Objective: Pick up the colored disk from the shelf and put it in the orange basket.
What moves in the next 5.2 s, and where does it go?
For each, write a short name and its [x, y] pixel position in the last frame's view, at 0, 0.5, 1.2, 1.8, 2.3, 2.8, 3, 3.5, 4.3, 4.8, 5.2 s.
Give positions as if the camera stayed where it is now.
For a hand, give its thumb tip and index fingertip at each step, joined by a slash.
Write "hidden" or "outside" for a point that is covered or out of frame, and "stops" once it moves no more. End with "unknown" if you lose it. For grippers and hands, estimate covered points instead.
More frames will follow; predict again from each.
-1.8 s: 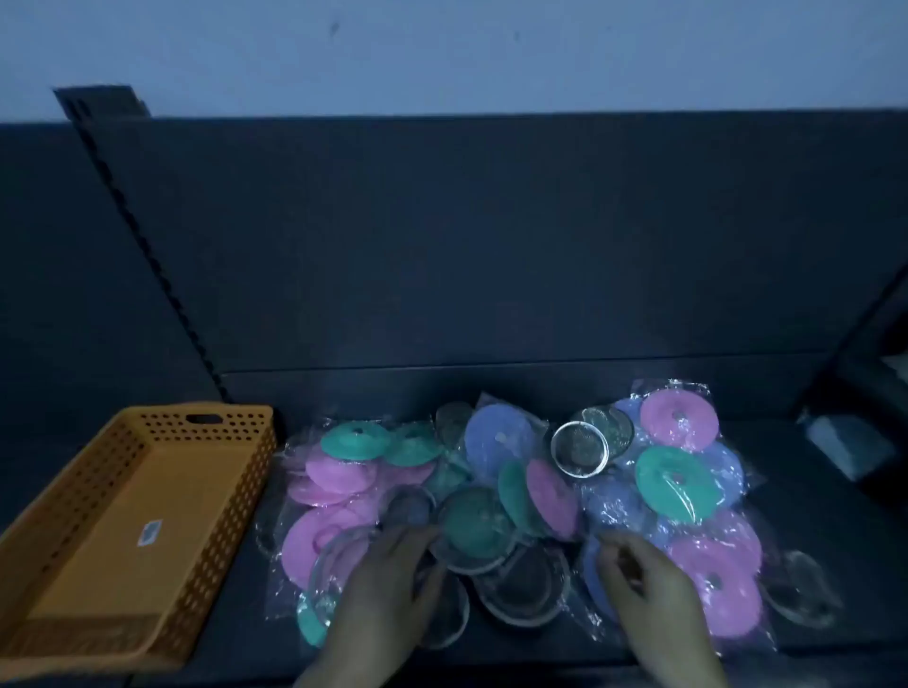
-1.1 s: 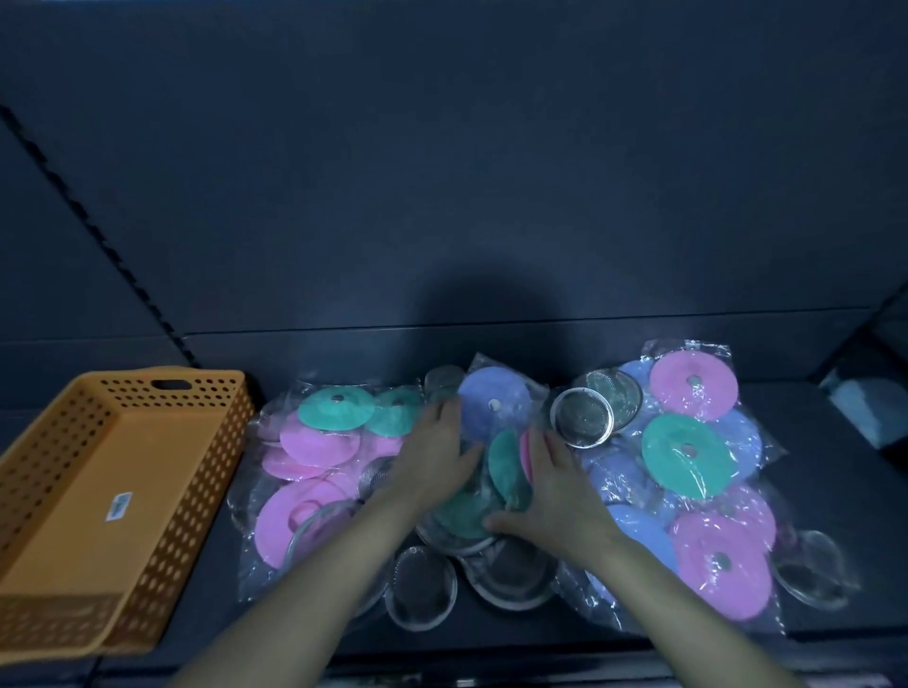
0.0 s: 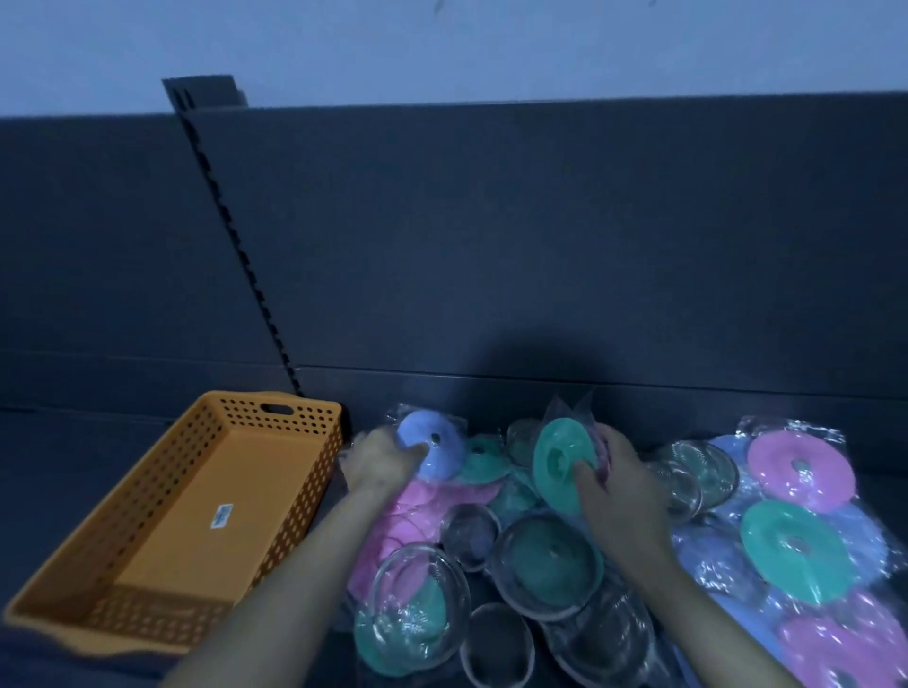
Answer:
bagged disks, blue on top: [430, 444] [433, 436] [425, 406] [276, 404] [283, 446] [276, 469] stops
bagged green and pink disks: [566, 462] [560, 462] [493, 429] [288, 430] [303, 448] [301, 458] stops
bagged pink disks: [384, 496] [384, 496] [384, 496] [384, 496] [384, 496] [384, 496] [384, 496] [384, 496] [384, 496] [390, 459] [376, 426]
bagged green disk: [482, 458] [482, 458] [482, 458] [482, 458] [482, 458] [482, 458] [482, 458] [469, 457] [505, 436] [503, 438] [454, 429]
clear round lid: hidden hidden hidden hidden hidden hidden hidden hidden [453, 497] [445, 472] [445, 472]
left hand: [429, 442]/[407, 454] [423, 436]/[408, 438] [407, 422]/[405, 389] [266, 435]/[261, 415] [284, 483]/[275, 422] [360, 484]/[369, 474] [398, 517]/[393, 476] [402, 463]/[383, 423] [440, 501]/[446, 444] [398, 483]/[413, 441] [366, 432]/[380, 403]
right hand: [582, 464]/[580, 427] [580, 460]/[581, 423] [520, 419]/[527, 441] [291, 425]/[292, 424] [290, 466]/[309, 436] [447, 507]/[438, 499] [469, 513]/[465, 492] [469, 482]/[481, 466] [526, 443]/[511, 432] [527, 448]/[511, 434] [478, 447]/[478, 422]

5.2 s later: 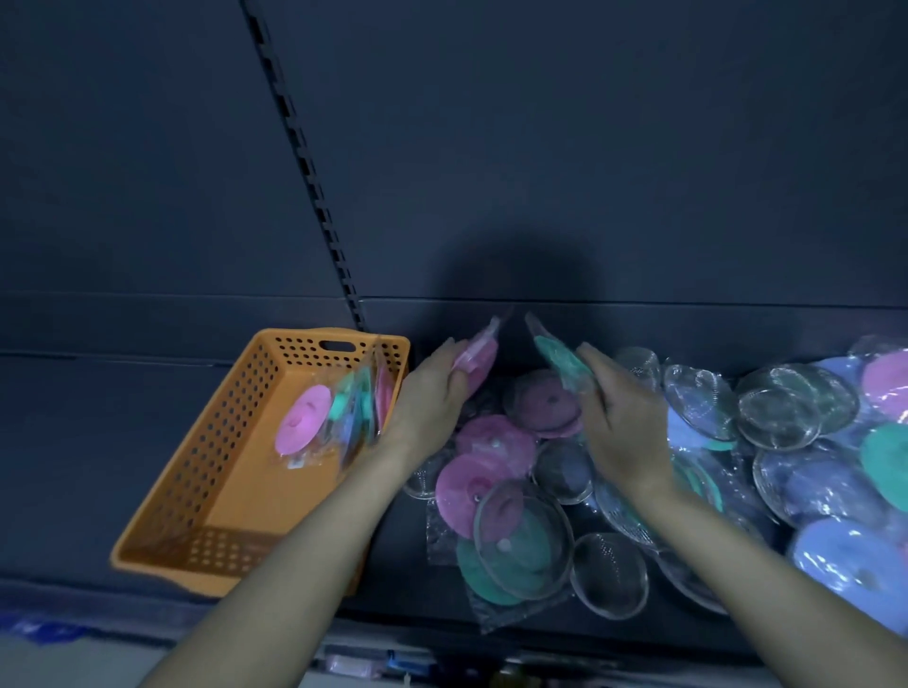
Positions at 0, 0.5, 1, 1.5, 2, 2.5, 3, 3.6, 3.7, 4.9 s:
bagged pink disks: [477, 357] [394, 409] [352, 407] [322, 358] [216, 346] [277, 396] [284, 418] stops
bagged green disk: [562, 357] [450, 476] [464, 400] [481, 311] [365, 311] [322, 360] [338, 377] stops
bagged pink disk: [475, 495] [483, 472] [491, 445] [467, 353] [342, 351] [320, 405] stops
clear round lid: [522, 539] [522, 539] [522, 539] [522, 539] [522, 539] [522, 539] [522, 539] [516, 510] [542, 487] [682, 431]
left hand: [454, 365]/[463, 334] [404, 385]/[421, 370] [379, 381]/[398, 377] [340, 347]/[360, 326] [225, 343]/[238, 320] [312, 405]/[303, 367] [390, 420]/[397, 390] [462, 466]/[491, 430] [483, 466]/[496, 426] [520, 470]/[488, 432]
right hand: [591, 377]/[581, 350] [449, 542]/[465, 509] [500, 413]/[501, 438] [501, 340]/[485, 341] [378, 322]/[368, 337] [343, 385]/[344, 348] [451, 418]/[451, 385] [502, 520]/[500, 470] [528, 495]/[528, 447] [633, 554]/[623, 514]

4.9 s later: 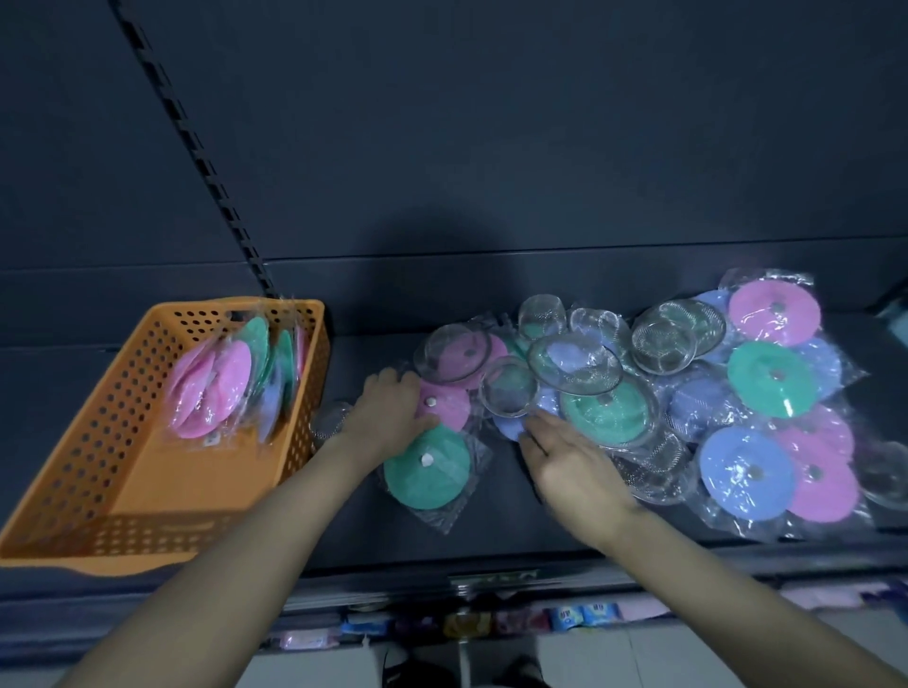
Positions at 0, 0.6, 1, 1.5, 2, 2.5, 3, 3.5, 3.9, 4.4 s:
bagged green and pink disk pair: [427, 465] [422, 434] [411, 393] [376, 349] [315, 304] [222, 424] [219, 448] [216, 469] stops
bagged blue and green disks: [525, 414] [522, 402] [532, 378] [513, 325] [390, 311] [277, 410] [265, 422] [260, 443] stops
clear round lid: [454, 352] [454, 352] [454, 352] [454, 352] [454, 352] [454, 352] [454, 352] [435, 354] [415, 351] [372, 365]
left hand: [443, 417]/[412, 387] [440, 405]/[399, 359] [397, 350]/[370, 311] [363, 310]/[322, 292] [325, 323]/[305, 298] [220, 424]/[200, 380] [266, 429]/[245, 367] [430, 379]/[438, 338] [434, 370]/[434, 340] [466, 380]/[438, 337]
right hand: [549, 478]/[539, 445] [566, 437]/[551, 414] [567, 388]/[556, 381] [533, 324]/[546, 335] [397, 324]/[394, 320] [280, 415]/[268, 398] [318, 406]/[329, 376] [483, 398]/[480, 388] [480, 409]/[484, 396] [549, 395]/[569, 345]

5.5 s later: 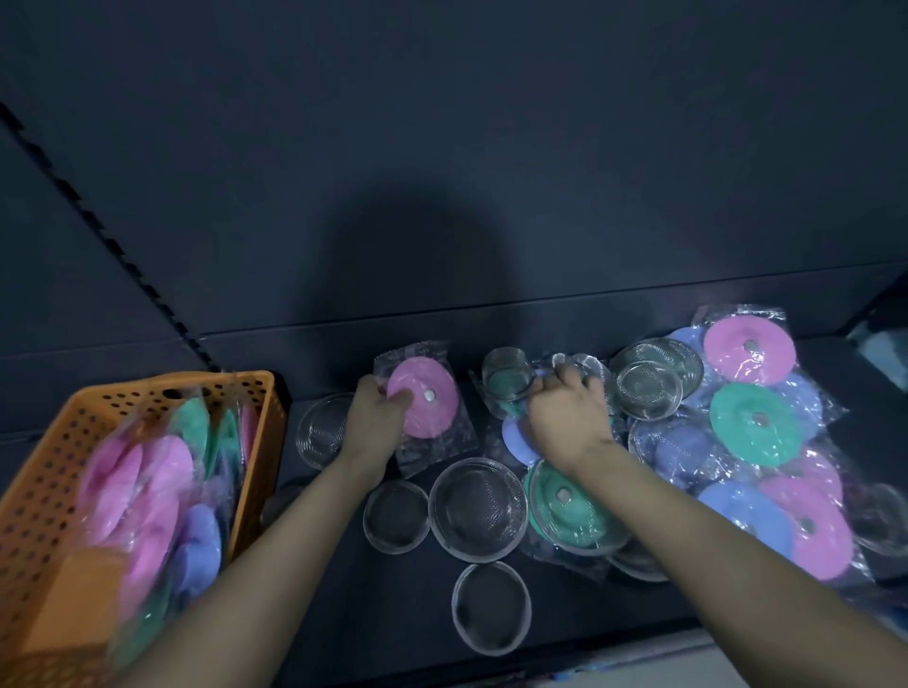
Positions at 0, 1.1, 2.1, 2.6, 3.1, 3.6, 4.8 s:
bagged pink disk: [423, 396] [537, 411] [396, 382] [195, 381] outside [21, 551] hidden
bagged disks, green on top: [511, 386] [587, 362] [508, 346] [346, 352] [128, 476] [96, 562] [96, 593]
left hand: [407, 392]/[400, 387] [542, 416]/[515, 405] [401, 378]/[379, 359] [218, 395]/[201, 352] outside [25, 578]/[24, 527] [440, 587]/[438, 499]
right hand: [531, 415]/[543, 390] [630, 370]/[612, 360] [558, 360]/[552, 361] [392, 381]/[391, 377] [176, 476]/[171, 504] [51, 589]/[81, 578] [522, 534]/[542, 483]

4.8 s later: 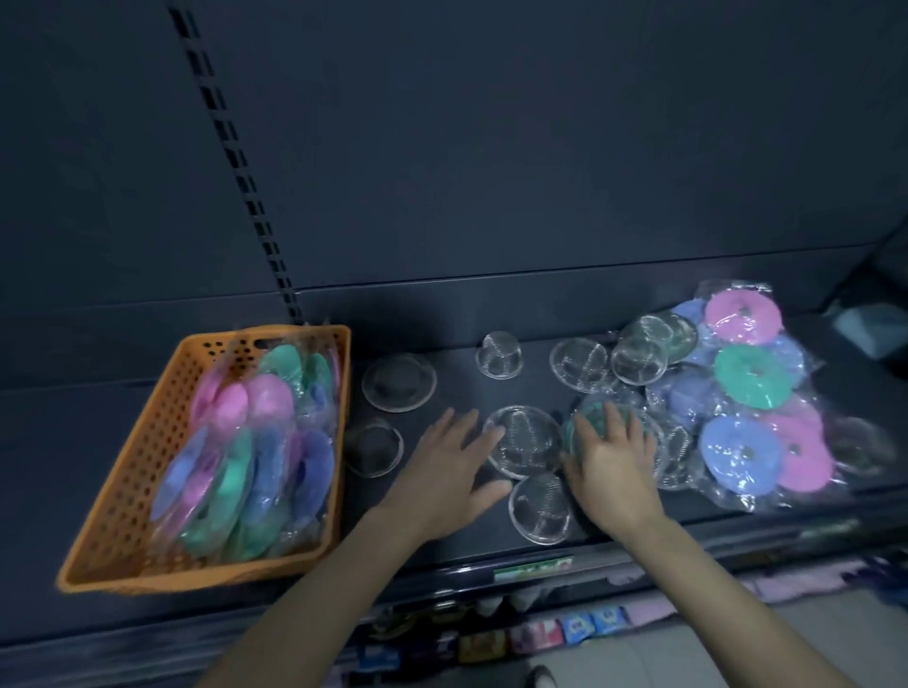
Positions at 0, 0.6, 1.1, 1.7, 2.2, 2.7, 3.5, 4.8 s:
bagged green disk: [596, 426] [596, 426] [559, 425] [567, 395] [592, 320] [628, 370] [661, 386] [739, 323]
bagged blue and pink disks: [741, 454] [741, 454] [741, 454] [741, 454] [741, 454] [711, 458] [767, 452] [837, 350]
left hand: [507, 481]/[499, 418] [500, 418]/[481, 386] [560, 394]/[549, 388] [547, 351]/[551, 357] [566, 295]/[571, 301] [585, 338]/[589, 340] [639, 373]/[642, 362] [738, 336]/[711, 320]
right hand: [567, 449]/[580, 413] [537, 443]/[535, 403] [650, 407]/[640, 394] [671, 450]/[664, 424] [684, 422]/[685, 397] [706, 453]/[739, 403] [758, 444]/[780, 445] [850, 346]/[843, 336]

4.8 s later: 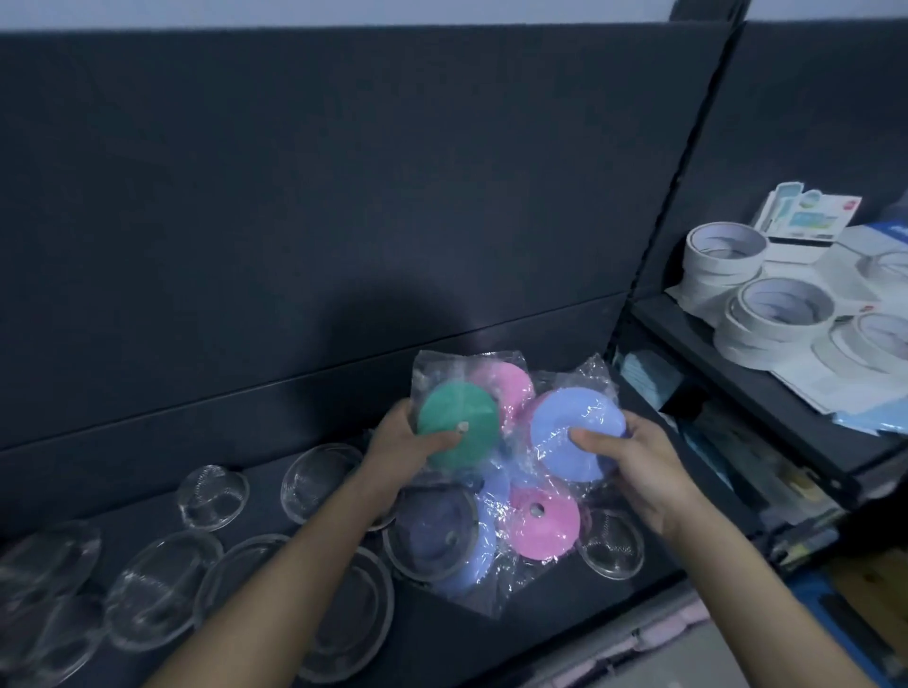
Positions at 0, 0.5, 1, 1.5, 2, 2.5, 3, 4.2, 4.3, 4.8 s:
bagged green disk: [458, 424] [303, 453] outside outside outside outside outside hidden hidden hidden
bagged blue and pink disks: [575, 433] [393, 446] [1, 549] outside outside outside outside hidden hidden hidden
bagged blue disk: hidden hidden hidden hidden hidden hidden [464, 480] [464, 480] [468, 481] [514, 481]
clear round lid: [430, 529] [430, 529] [430, 529] [430, 529] [430, 529] [430, 529] [430, 529] [404, 532] [408, 533] [429, 533]
left hand: [464, 438]/[441, 418] [325, 466]/[322, 441] outside outside outside outside outside [386, 525]/[396, 488] [413, 526]/[425, 489] [454, 471]/[445, 454]
right hand: [568, 439]/[572, 420] [392, 448]/[389, 427] [7, 543]/[52, 508] outside outside outside [75, 573]/[89, 529] [460, 545]/[474, 500] [479, 540]/[481, 525] [551, 437]/[539, 439]

